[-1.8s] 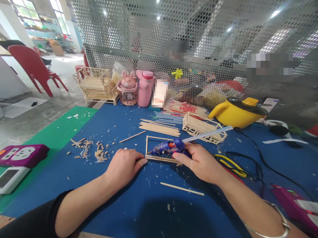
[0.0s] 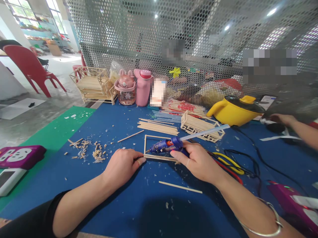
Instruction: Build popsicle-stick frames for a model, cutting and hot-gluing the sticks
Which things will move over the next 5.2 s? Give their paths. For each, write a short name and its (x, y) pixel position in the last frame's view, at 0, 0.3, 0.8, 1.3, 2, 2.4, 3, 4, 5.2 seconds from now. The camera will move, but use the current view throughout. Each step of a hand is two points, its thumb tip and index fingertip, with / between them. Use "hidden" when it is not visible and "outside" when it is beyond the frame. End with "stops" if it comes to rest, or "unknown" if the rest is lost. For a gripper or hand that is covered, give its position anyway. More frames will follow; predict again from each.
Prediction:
blue hot glue gun: (168, 145) (167, 144) (168, 144) (167, 144) (213, 155) (212, 154) (211, 153) (221, 128) (221, 128)
thin wooden stick: (180, 187) (180, 187) (180, 187) (180, 187) (180, 187) (180, 187) (180, 187) (180, 187) (162, 156)
left hand: (143, 158)/(144, 158) (143, 158)/(144, 158) (143, 158)/(144, 158) (143, 158)/(144, 158) (144, 158)/(143, 158) (144, 158)/(144, 158) (144, 158)/(144, 158) (143, 158)/(145, 157) (146, 157)/(149, 153)
right hand: (171, 150)/(164, 144) (170, 149)/(164, 144) (170, 148)/(165, 144) (171, 148)/(165, 144) (216, 160)/(209, 155) (215, 159)/(207, 155) (215, 159)/(207, 155) (203, 181)/(197, 174) (177, 156)/(173, 159)

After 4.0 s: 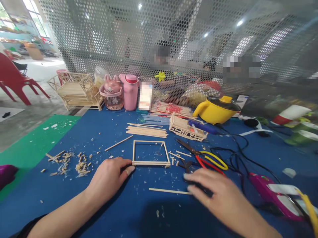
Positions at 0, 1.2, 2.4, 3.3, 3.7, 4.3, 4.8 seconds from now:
thin wooden stick: (170, 191) (150, 160) (152, 161) (154, 161) (154, 161) (153, 161) (151, 161)
left hand: (131, 165)/(134, 163) (134, 163)/(137, 159) (135, 163)/(135, 156) (157, 203)/(154, 166) (158, 200)/(154, 165) (140, 167)/(141, 153) (138, 159)/(130, 147)
right hand: (191, 181)/(184, 175) (165, 159)/(161, 162) (176, 163)/(169, 155) (170, 165)/(168, 159) (169, 165)/(168, 160) (170, 164)/(167, 152) (165, 164)/(165, 151)

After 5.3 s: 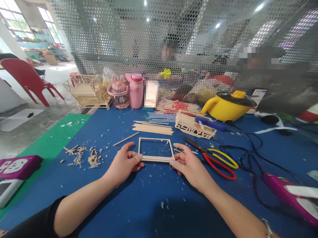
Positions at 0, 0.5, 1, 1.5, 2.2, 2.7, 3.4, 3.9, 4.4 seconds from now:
thin wooden stick: (157, 157) (157, 154) (157, 152) (156, 147) (156, 157) (159, 159) (163, 158) (162, 158) (155, 158)
left hand: (143, 154)/(136, 143) (149, 157)/(146, 157) (147, 152)/(145, 152) (144, 149)/(143, 154) (147, 167)/(144, 165) (149, 158)/(147, 144) (161, 177)/(159, 156) (160, 177)/(161, 157) (139, 149)/(137, 158)
right hand: (170, 159)/(173, 145) (171, 160)/(170, 150) (173, 162)/(173, 153) (184, 157)/(179, 150) (181, 153)/(175, 146) (179, 144)/(172, 141) (174, 153)/(176, 160) (169, 155)/(173, 163) (171, 154)/(174, 164)

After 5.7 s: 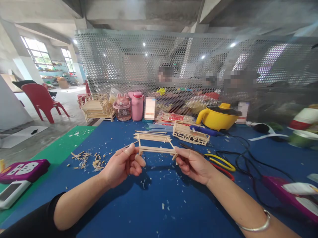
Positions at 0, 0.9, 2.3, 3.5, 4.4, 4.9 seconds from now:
rectangular wooden stick frame: (156, 145) (156, 153) (155, 159) (151, 160) stops
thin wooden stick: (157, 149) (156, 151) (156, 165) (152, 166) stops
left hand: (136, 143)/(142, 153) (140, 148)/(142, 160) (142, 156)/(141, 140) (126, 146)/(130, 144) (134, 155)/(135, 164) (139, 159)/(134, 168)
right hand: (173, 147)/(178, 157) (174, 146)/(173, 159) (196, 153)/(198, 157) (161, 142)/(161, 138) (176, 165)/(171, 165) (175, 167)/(175, 170)

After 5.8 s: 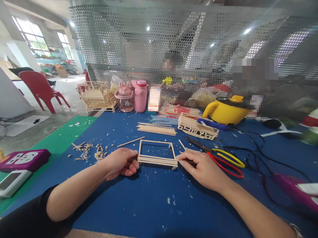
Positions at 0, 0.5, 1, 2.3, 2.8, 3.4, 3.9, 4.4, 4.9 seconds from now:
thin wooden stick: (159, 158) (159, 158) (170, 161) (158, 158) (158, 157) (191, 172) (227, 212) (176, 148) (185, 159)
blue-handled cutting pliers: hidden hidden hidden hidden (208, 174) (229, 145) (245, 181) (252, 162) (200, 176)
left hand: (138, 152)/(140, 160) (145, 152)/(139, 160) (166, 167)/(169, 164) (176, 161)/(176, 165) (165, 155)/(169, 156) (186, 173)/(184, 190) (223, 209)/(215, 223) (182, 151)/(183, 159) (184, 161)/(183, 175)
right hand: (179, 160)/(176, 163) (180, 160)/(176, 164) (180, 161)/(175, 164) (185, 164)/(178, 161) (217, 189)/(219, 182) (259, 161)/(264, 188) (312, 222)/(193, 158) (229, 178)/(220, 151) (206, 197)/(195, 165)

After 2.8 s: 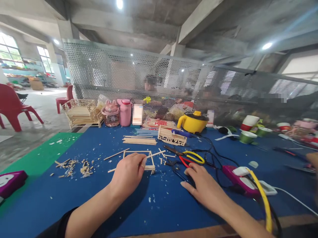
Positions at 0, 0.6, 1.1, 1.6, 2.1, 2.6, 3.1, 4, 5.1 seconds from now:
thin wooden stick: (139, 161) (159, 165) (178, 185) (150, 150) (157, 158) (156, 161) (146, 154) (139, 158) (140, 163)
blue-handled cutting pliers: (179, 172) (181, 145) (187, 164) (195, 154) (170, 172) (169, 175) (184, 160) (171, 150) (171, 150)
left hand: (144, 158)/(148, 160) (155, 165)/(155, 178) (174, 182)/(173, 195) (153, 151)/(156, 158) (156, 159)/(156, 170) (154, 161)/(155, 172) (147, 154)/(151, 157) (120, 142)/(120, 142) (128, 161)/(127, 158)
right hand: (185, 182)/(186, 177) (191, 152)/(198, 168) (204, 175)/(161, 156) (183, 167)/(179, 150) (173, 185)/(166, 164) (174, 187)/(164, 166) (181, 171)/(178, 163) (154, 157)/(152, 161) (157, 160)/(156, 161)

